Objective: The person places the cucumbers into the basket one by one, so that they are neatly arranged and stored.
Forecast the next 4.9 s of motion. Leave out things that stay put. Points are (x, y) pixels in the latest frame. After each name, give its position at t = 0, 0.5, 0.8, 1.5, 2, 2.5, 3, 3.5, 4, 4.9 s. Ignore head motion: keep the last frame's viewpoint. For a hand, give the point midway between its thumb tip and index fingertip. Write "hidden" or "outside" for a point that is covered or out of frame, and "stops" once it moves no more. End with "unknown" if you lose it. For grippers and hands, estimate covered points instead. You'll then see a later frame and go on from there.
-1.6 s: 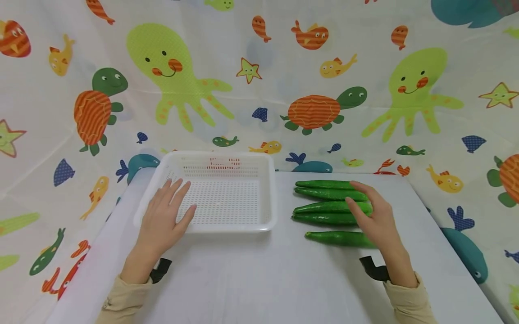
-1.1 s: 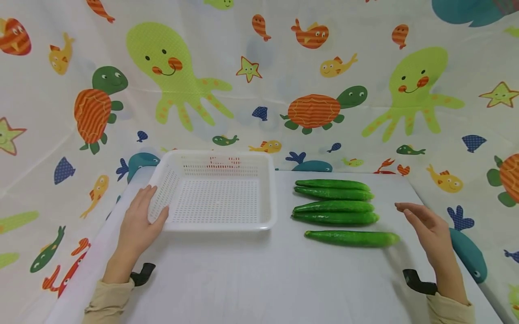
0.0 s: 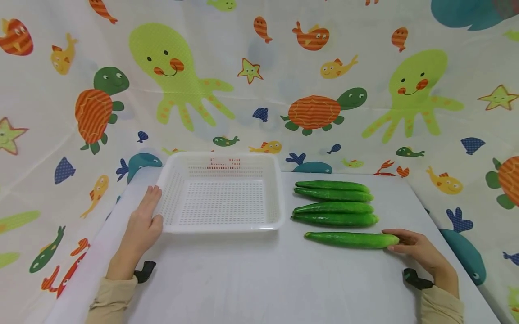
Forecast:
green cucumber: (353, 239) (355, 240) (354, 239) (355, 236) (353, 229) (350, 220) (341, 208) (328, 186) (311, 164) (254, 144)
left hand: (153, 201) (163, 208) stops
right hand: (385, 240) (386, 241) (385, 243) (388, 240) (390, 235) (388, 227) (379, 217) (367, 195) (350, 170) (291, 144)

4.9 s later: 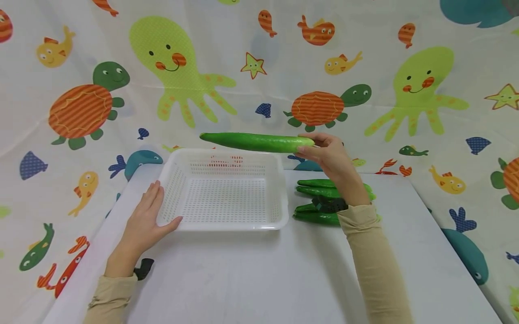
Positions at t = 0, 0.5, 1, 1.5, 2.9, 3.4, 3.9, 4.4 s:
green cucumber: (258, 143) (240, 146) (229, 160) (226, 169) (227, 181) stops
right hand: (294, 143) (268, 143) (249, 153) (243, 161) (253, 174) (254, 161) (264, 146) (295, 156)

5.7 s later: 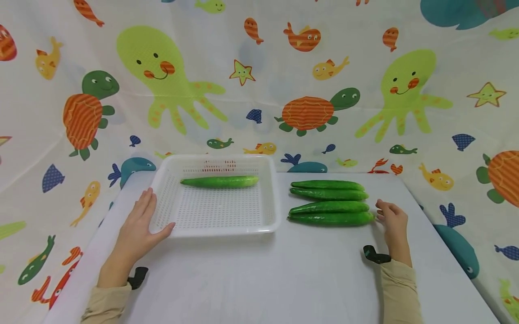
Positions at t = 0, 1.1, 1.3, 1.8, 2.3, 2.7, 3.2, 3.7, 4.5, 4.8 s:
green cucumber: (332, 219) (331, 218) (331, 219) (333, 220) (334, 222) (334, 222) (334, 222) (337, 215) (332, 199) (328, 193)
right hand: (373, 201) (364, 218) (363, 220) (360, 222) (361, 226) (362, 226) (363, 226) (369, 221) (362, 209) (359, 204)

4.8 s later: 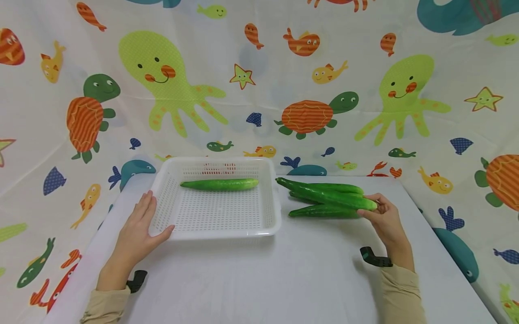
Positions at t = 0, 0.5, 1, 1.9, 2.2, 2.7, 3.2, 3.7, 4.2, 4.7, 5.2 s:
green cucumber: (327, 195) (316, 184) (300, 181) (256, 162) (239, 163) (220, 166) (215, 178) (218, 185) stops
right hand: (359, 206) (347, 198) (332, 192) (287, 162) (265, 159) (238, 157) (229, 168) (237, 177) (240, 186) stops

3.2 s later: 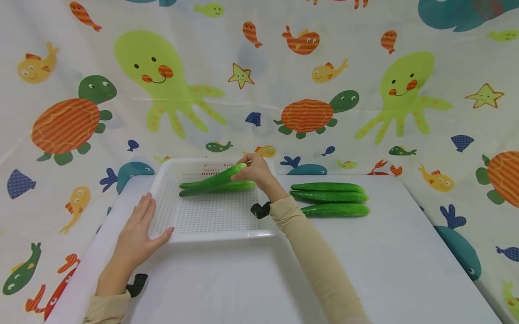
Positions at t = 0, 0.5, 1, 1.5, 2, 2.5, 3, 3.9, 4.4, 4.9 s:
green cucumber: (215, 182) (218, 189) (216, 193) stops
right hand: (229, 172) (237, 181) (241, 189) (243, 194) (243, 191) (246, 180) (267, 174) (367, 174) (371, 195) (362, 205)

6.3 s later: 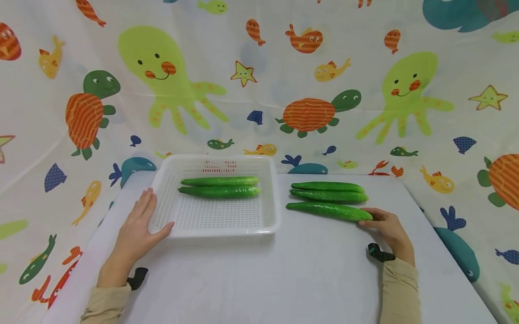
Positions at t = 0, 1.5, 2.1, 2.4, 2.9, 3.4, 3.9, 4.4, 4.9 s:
green cucumber: (330, 211) (333, 201) (336, 186) (332, 177) (315, 167) (286, 160) (261, 158) (231, 163) (220, 174)
right hand: (356, 216) (365, 208) (369, 196) (366, 190) (351, 180) (321, 167) (292, 157) (258, 156) (242, 164)

